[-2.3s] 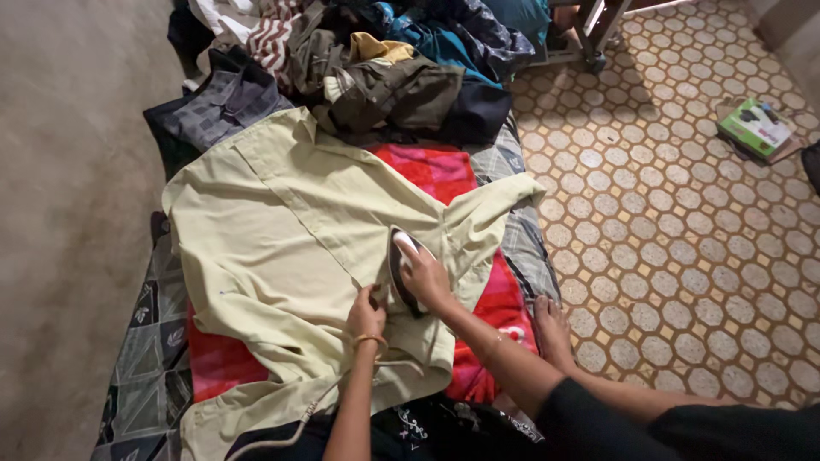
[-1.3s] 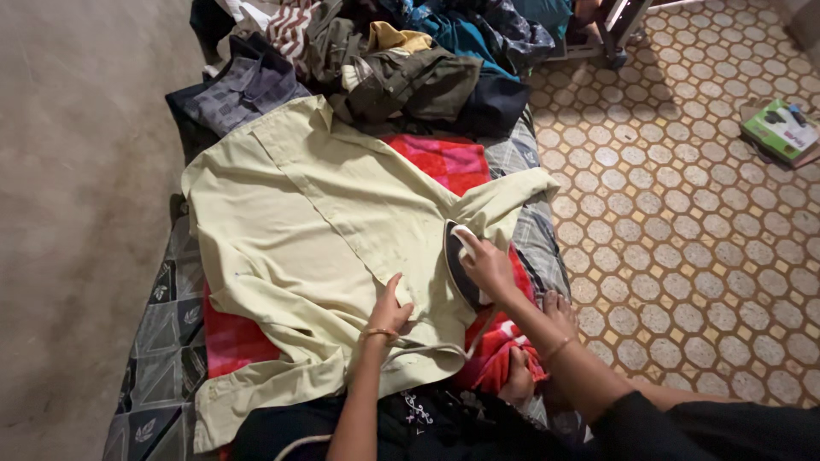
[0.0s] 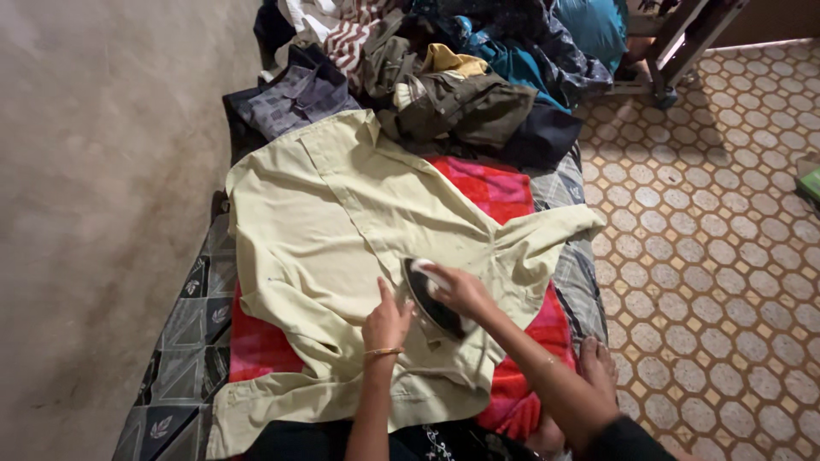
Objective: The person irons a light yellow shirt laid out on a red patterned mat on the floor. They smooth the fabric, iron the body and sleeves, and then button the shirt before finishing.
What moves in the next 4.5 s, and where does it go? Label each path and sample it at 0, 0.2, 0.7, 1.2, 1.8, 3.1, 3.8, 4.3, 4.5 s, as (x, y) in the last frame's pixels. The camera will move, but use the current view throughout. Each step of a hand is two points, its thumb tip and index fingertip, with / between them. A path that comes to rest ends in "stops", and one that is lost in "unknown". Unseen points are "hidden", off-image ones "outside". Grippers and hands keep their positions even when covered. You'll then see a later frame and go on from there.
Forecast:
black and white clothes iron: (433, 297) (410, 269) (434, 293) (429, 290) (422, 271) (459, 308) (465, 283) (485, 278) (476, 238)
left hand: (412, 304)/(376, 278) (395, 305)/(358, 280) (404, 309)/(370, 283) (391, 309)/(366, 290) (376, 293)/(353, 275) (378, 306)/(357, 290) (393, 330)/(372, 297) stops
right hand: (434, 294)/(423, 265) (408, 263)/(396, 234) (436, 290)/(414, 266) (433, 289)/(409, 268) (430, 267)/(410, 245) (462, 306)/(450, 275) (466, 277)/(464, 249) (487, 271)/(489, 243) (479, 229)/(480, 202)

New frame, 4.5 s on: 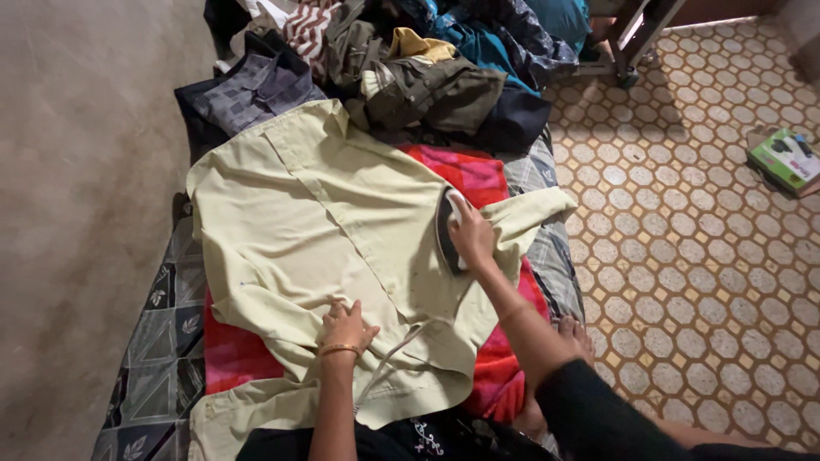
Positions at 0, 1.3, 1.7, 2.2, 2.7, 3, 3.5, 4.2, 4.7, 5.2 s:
black and white clothes iron: (452, 230) (418, 232) (422, 245) (385, 213) (410, 270) (364, 214) (427, 282) (513, 265) (523, 264) (532, 258)
light yellow shirt: (351, 252) (351, 252) (351, 252) (351, 252) (351, 252) (351, 252) (351, 252) (345, 265) (333, 270) (330, 270)
left hand: (379, 330)/(357, 300) (383, 322)/(365, 291) (376, 316)/(360, 291) (375, 317)/(358, 291) (351, 284)/(335, 265) (347, 280)/(333, 263) (345, 280)/(330, 267) (233, 344)/(217, 319) (394, 339)/(375, 312) (431, 320)/(434, 306)
right hand: (454, 220)/(454, 194) (418, 223)/(413, 196) (422, 240)/(413, 212) (381, 203)/(374, 177) (409, 268)/(395, 239) (360, 207)/(349, 180) (428, 276)/(414, 246) (525, 267)/(528, 231) (542, 265)/(547, 228) (552, 263)/(558, 224)

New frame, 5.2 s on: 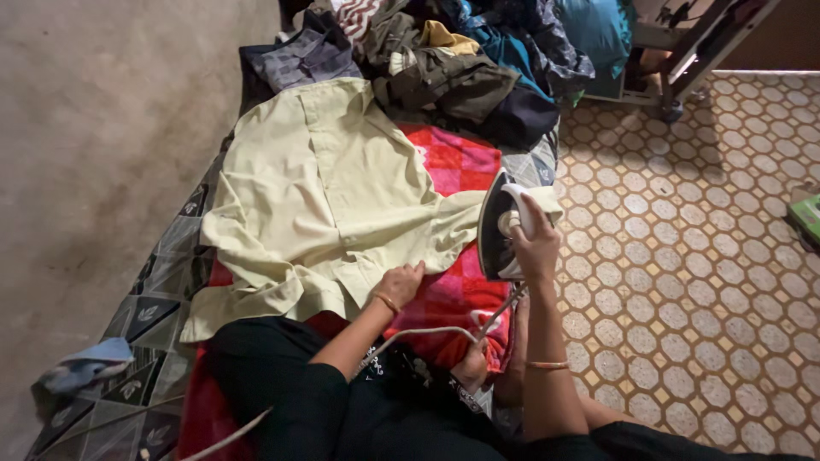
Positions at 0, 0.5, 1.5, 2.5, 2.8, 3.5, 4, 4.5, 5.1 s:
black and white clothes iron: (504, 225) (518, 219) (411, 258) (413, 276) (413, 276) (407, 273) (410, 258) (416, 257) (417, 260)
light yellow shirt: (336, 211) (353, 252) (353, 255) (338, 242) (340, 237) (353, 252) (356, 255) (364, 246) (364, 246)
left hand: (414, 275)/(420, 264) (454, 362)/(448, 360) (228, 276)/(224, 271) (388, 148)/(386, 147) (419, 119)/(414, 122) (361, 159)/(341, 157) (351, 167)/(331, 144) (370, 239)/(351, 217) (378, 253)/(363, 225)
right hand: (516, 228)/(526, 194) (533, 222)/(544, 187) (410, 253)/(403, 224) (447, 251)/(456, 255) (463, 248)/(473, 255) (409, 259)/(420, 241) (407, 255)/(407, 220) (414, 252)/(420, 219) (412, 254)/(416, 221)

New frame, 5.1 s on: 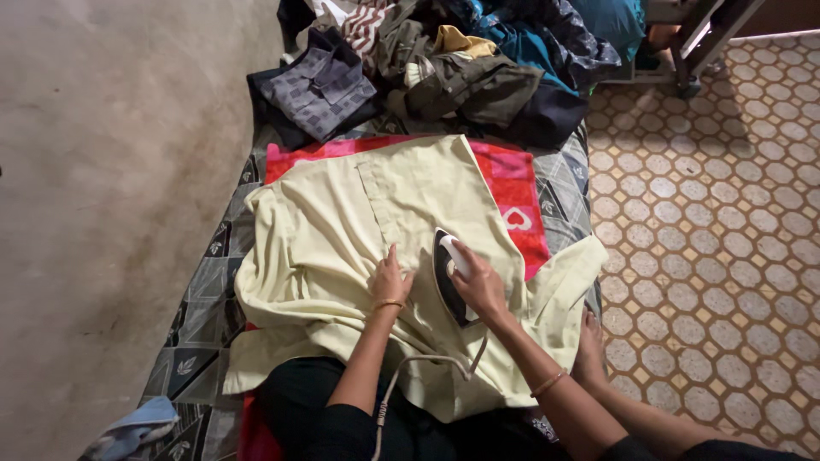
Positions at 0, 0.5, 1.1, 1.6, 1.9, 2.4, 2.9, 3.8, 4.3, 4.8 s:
black and white clothes iron: (455, 277) (446, 271) (439, 264) (427, 255) (449, 263) (430, 245) (413, 221) (420, 232) (418, 230) (407, 215)
light yellow shirt: (392, 264) (392, 264) (397, 268) (394, 265) (394, 264) (395, 264) (390, 262) (381, 255) (382, 250) (382, 245)
left hand: (413, 272)/(394, 245) (385, 263)/(373, 245) (380, 257)/(365, 248) (373, 267)/(363, 264) (359, 261)/(352, 256) (360, 250)/(352, 250) (367, 254)/(355, 241) (341, 167)/(345, 161) (353, 146)/(347, 141) (367, 280)/(361, 250)
right hand: (454, 274)/(456, 240) (442, 263)/(447, 238) (414, 250)/(432, 245) (400, 241)/(417, 234) (422, 246)/(441, 236) (401, 224)/(421, 218) (383, 201)/(404, 198) (407, 217)/(402, 193) (407, 212)/(403, 188) (395, 194)/(397, 178)

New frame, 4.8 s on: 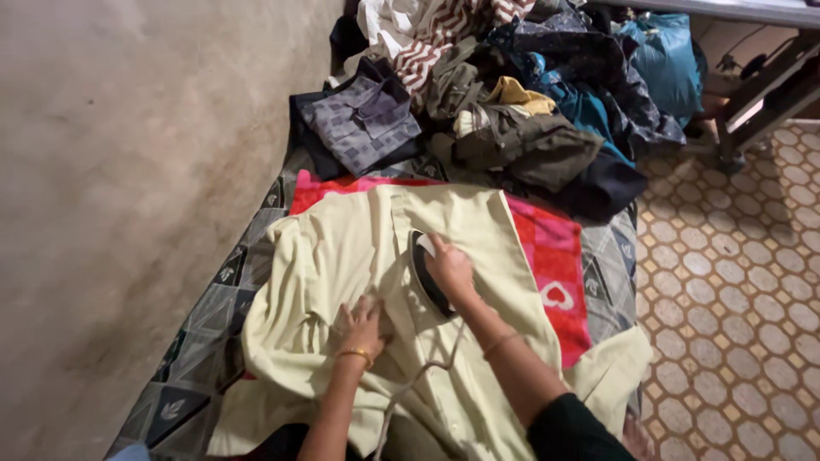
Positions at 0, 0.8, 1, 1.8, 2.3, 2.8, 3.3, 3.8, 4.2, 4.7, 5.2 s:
black and white clothes iron: (434, 271) (421, 238) (426, 244) (427, 225) (443, 230) (471, 230) (507, 293) (496, 231) (503, 260) (513, 283) (515, 375)
left hand: (382, 339)/(380, 303) (405, 306)/(376, 275) (405, 302)/(375, 272) (395, 296)/(369, 271) (420, 316)/(415, 290) (419, 316)/(417, 289) (418, 314)/(415, 286) (413, 299)/(405, 270) (404, 295)/(396, 269) (414, 304)/(398, 275) (421, 386)/(405, 330)
right hand: (428, 253)/(432, 235) (416, 221)/(418, 200) (417, 227)/(419, 204) (424, 203)/(434, 190) (441, 206)/(451, 193) (470, 206)/(482, 195) (503, 274)/(528, 255) (500, 210)/(503, 194) (505, 238)/(508, 224) (517, 265)/(520, 244) (513, 350)/(509, 323)

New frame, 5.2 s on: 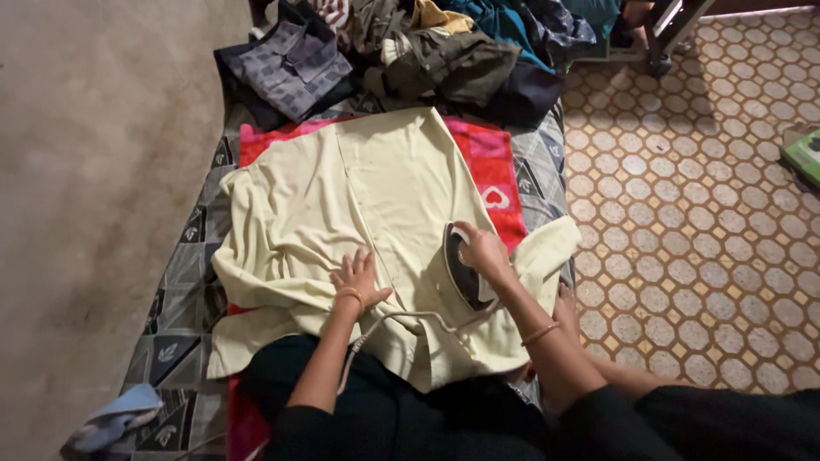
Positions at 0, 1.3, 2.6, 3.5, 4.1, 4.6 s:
black and white clothes iron: (468, 265) (429, 276) (408, 272) (462, 246) (476, 245) (468, 215)
left hand: (392, 293)/(370, 250) (358, 253)/(363, 249) (366, 247)/(357, 243) (368, 249)/(363, 242) (381, 269)/(360, 245) (387, 257)/(361, 228)
right hand: (463, 244)/(457, 222) (422, 261)/(415, 242) (402, 261)/(384, 243) (463, 226)/(463, 205) (474, 225)/(475, 202) (469, 193)/(464, 175)

